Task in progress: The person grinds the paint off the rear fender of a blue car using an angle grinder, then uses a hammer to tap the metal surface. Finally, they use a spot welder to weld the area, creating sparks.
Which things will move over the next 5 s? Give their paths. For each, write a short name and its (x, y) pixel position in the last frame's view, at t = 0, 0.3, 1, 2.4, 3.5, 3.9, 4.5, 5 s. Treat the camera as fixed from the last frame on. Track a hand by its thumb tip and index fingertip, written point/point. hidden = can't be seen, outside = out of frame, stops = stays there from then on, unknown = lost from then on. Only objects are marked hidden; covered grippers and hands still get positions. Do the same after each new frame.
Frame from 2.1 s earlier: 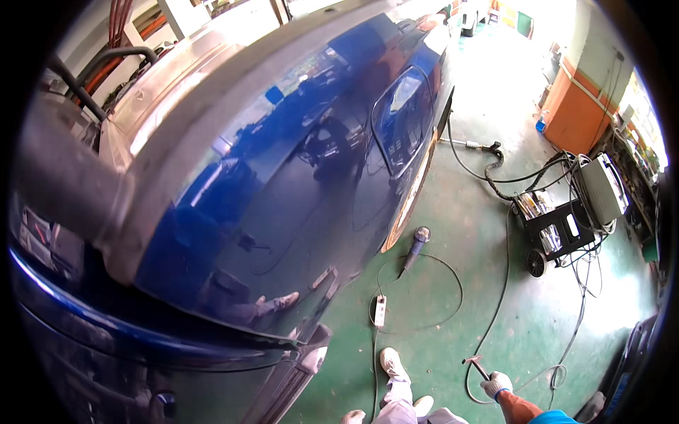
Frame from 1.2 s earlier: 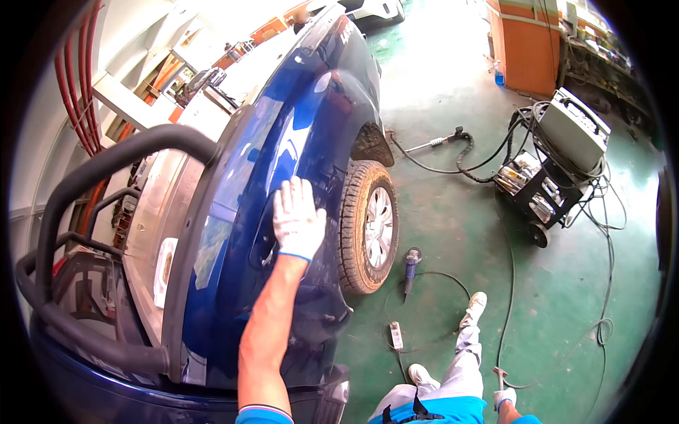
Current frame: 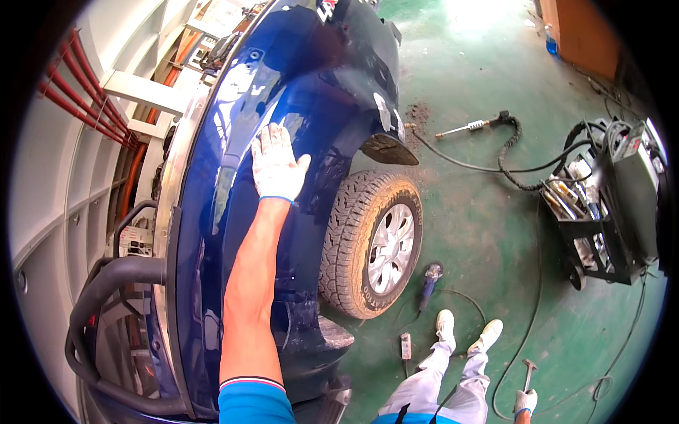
blue angle grinder: (430, 284) (430, 284) (430, 284) (430, 284) (430, 284) (423, 278) (487, 336) (462, 355)
metal body hammer: (528, 376) (513, 396) (523, 391) (500, 333) (529, 288) (549, 284) (548, 295) (548, 295)
left hand: (304, 156)/(280, 126) (321, 167)/(304, 133) (359, 217)/(344, 199) (397, 396)/(393, 396) (413, 324)/(400, 319) (424, 291)/(413, 287) (469, 362)/(465, 354) (459, 391)/(459, 374)
right hand: (520, 392)/(524, 395) (503, 411)/(505, 413) (514, 409)/(516, 411) (497, 356)/(502, 357) (517, 315)/(521, 318) (535, 306)/(538, 309) (479, 337)/(482, 337) (462, 358)/(465, 355)

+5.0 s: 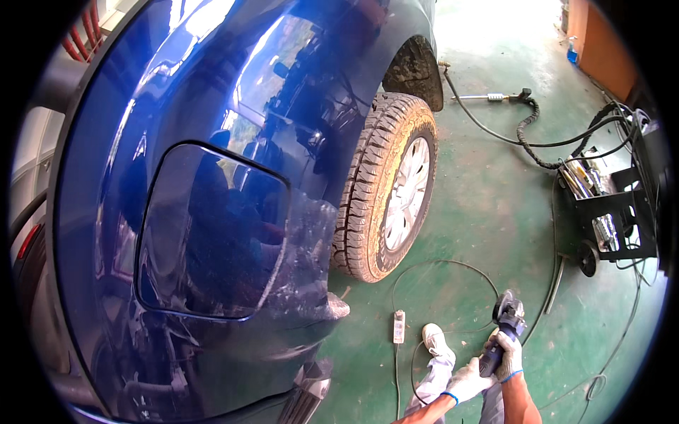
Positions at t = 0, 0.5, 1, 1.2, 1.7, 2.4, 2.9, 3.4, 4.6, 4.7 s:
blue angle grinder: (504, 331) (466, 348) (503, 315) (546, 232) outside outside outside (521, 54) (578, 181) (576, 191)
left hand: (496, 380)/(488, 360) (460, 400)/(452, 372) (453, 386)/(463, 345) (470, 338)/(469, 290) (456, 36)/(452, 44) (444, 33)/(442, 41) (445, 29)/(440, 39) (360, 85)/(335, 39) (295, 207)/(256, 156) (288, 247)/(249, 196)
right hand: (499, 336)/(500, 334) (465, 350)/(466, 348) (491, 303)/(487, 303) (501, 239)/(504, 234) (439, 63)/(451, 70) (433, 43)/(448, 54) (430, 40)/(444, 49) (497, 106)/(499, 115) (572, 165)/(567, 180) (571, 177)/(564, 192)

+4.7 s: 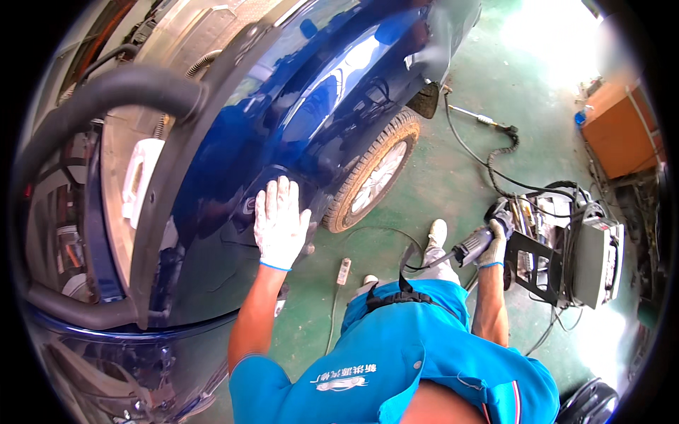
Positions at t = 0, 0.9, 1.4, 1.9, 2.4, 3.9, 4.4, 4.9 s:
blue angle grinder: (488, 231) (444, 263) (436, 178) (431, 110) (429, 97) (497, 229) (481, 262) (457, 286)
left hand: (305, 213)/(292, 183) (275, 242)/(273, 221) (276, 239)/(268, 222) (275, 247)/(259, 230) (277, 252)/(256, 233) (386, 83)/(386, 49) (269, 247)/(257, 220) (270, 280)/(268, 266)
right hand: (493, 220)/(485, 226) (444, 246)/(443, 250) (428, 168)/(432, 175) (415, 106)/(422, 105) (415, 102)/(419, 99) (507, 215)/(495, 219) (496, 252)/(482, 251) (472, 276)/(461, 274)

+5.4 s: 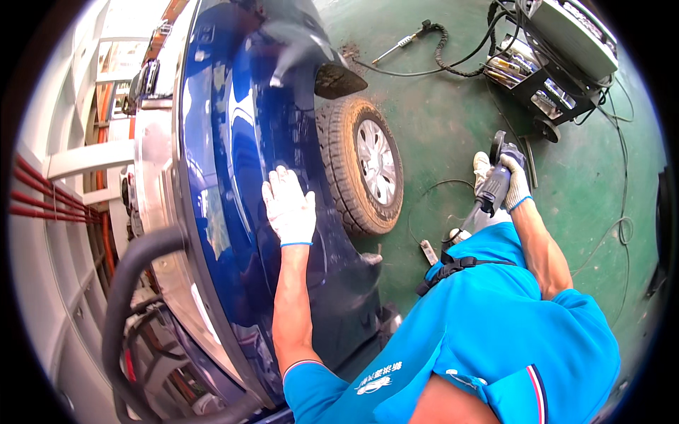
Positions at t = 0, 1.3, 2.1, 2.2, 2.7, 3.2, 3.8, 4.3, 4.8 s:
blue angle grinder: (501, 173) (485, 98) (476, 77) (463, 64) (429, 16) (434, 26) (373, 55) (345, 61) (340, 61)
left hand: (310, 194)/(288, 169) (246, 102)/(219, 92) (285, 31)/(272, 28) (345, 36)/(332, 28) (438, 44)/(435, 26) (442, 46)/(436, 32) (363, 52)/(376, 62) (338, 59)/(346, 67) (334, 62)/(340, 69)
right hand: (503, 153)/(492, 160) (485, 79)/(480, 91) (478, 63)/(475, 68) (462, 50)/(454, 57) (423, 15)/(423, 24) (427, 28)/(429, 37) (366, 50)/(365, 55) (340, 59)/(338, 63) (337, 56)/(332, 59)

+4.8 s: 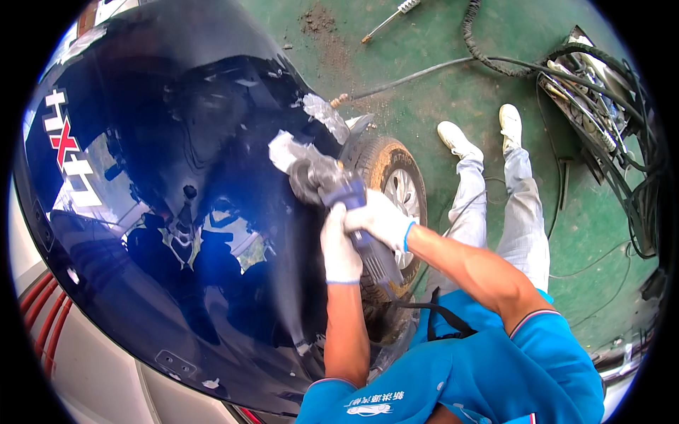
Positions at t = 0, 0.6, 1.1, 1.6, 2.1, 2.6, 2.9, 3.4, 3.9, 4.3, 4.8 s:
blue angle grinder: (347, 204) (372, 222) (363, 180) (361, 181) (366, 186) (362, 171) (362, 168) (361, 166) (359, 166) (354, 165) (355, 147)
left hand: (337, 209)/(346, 200) (378, 237)/(384, 217) (382, 183)/(380, 167) (381, 186)/(381, 167) (384, 193)/(387, 173) (380, 174)/(377, 163) (378, 171)/(375, 160) (379, 169)/(373, 158) (380, 172)/(372, 158) (371, 166)/(367, 154) (370, 151)/(370, 137)
right hand: (345, 225)/(333, 207) (381, 250)/(374, 218) (380, 194)/(384, 176) (383, 194)/(384, 175) (387, 198)/(388, 182) (377, 187)/(381, 168) (374, 185)/(376, 167) (372, 181)/(374, 163) (371, 183)/(374, 161) (371, 185)/(372, 163) (370, 169)/(377, 145)

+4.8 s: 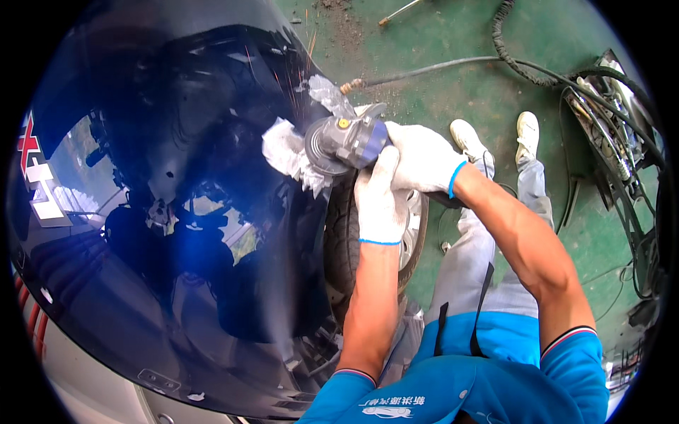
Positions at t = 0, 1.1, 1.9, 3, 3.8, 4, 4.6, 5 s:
blue angle grinder: (367, 146) (360, 147) (366, 152) (355, 156) (438, 175) (434, 169) (437, 122) (427, 94)
left hand: (386, 155)/(385, 136) (378, 152)/(382, 136) (374, 155)/(379, 136) (368, 165)/(376, 143) (440, 178)/(444, 171) (437, 175)/(441, 169) (459, 132)/(450, 117) (460, 96)/(445, 89)
right hand: (382, 174)/(392, 146) (374, 179)/(374, 150) (369, 180)/(375, 157) (370, 185)/(372, 153) (436, 201)/(438, 187) (429, 195)/(433, 177) (445, 141)/(448, 118) (437, 100)/(423, 91)

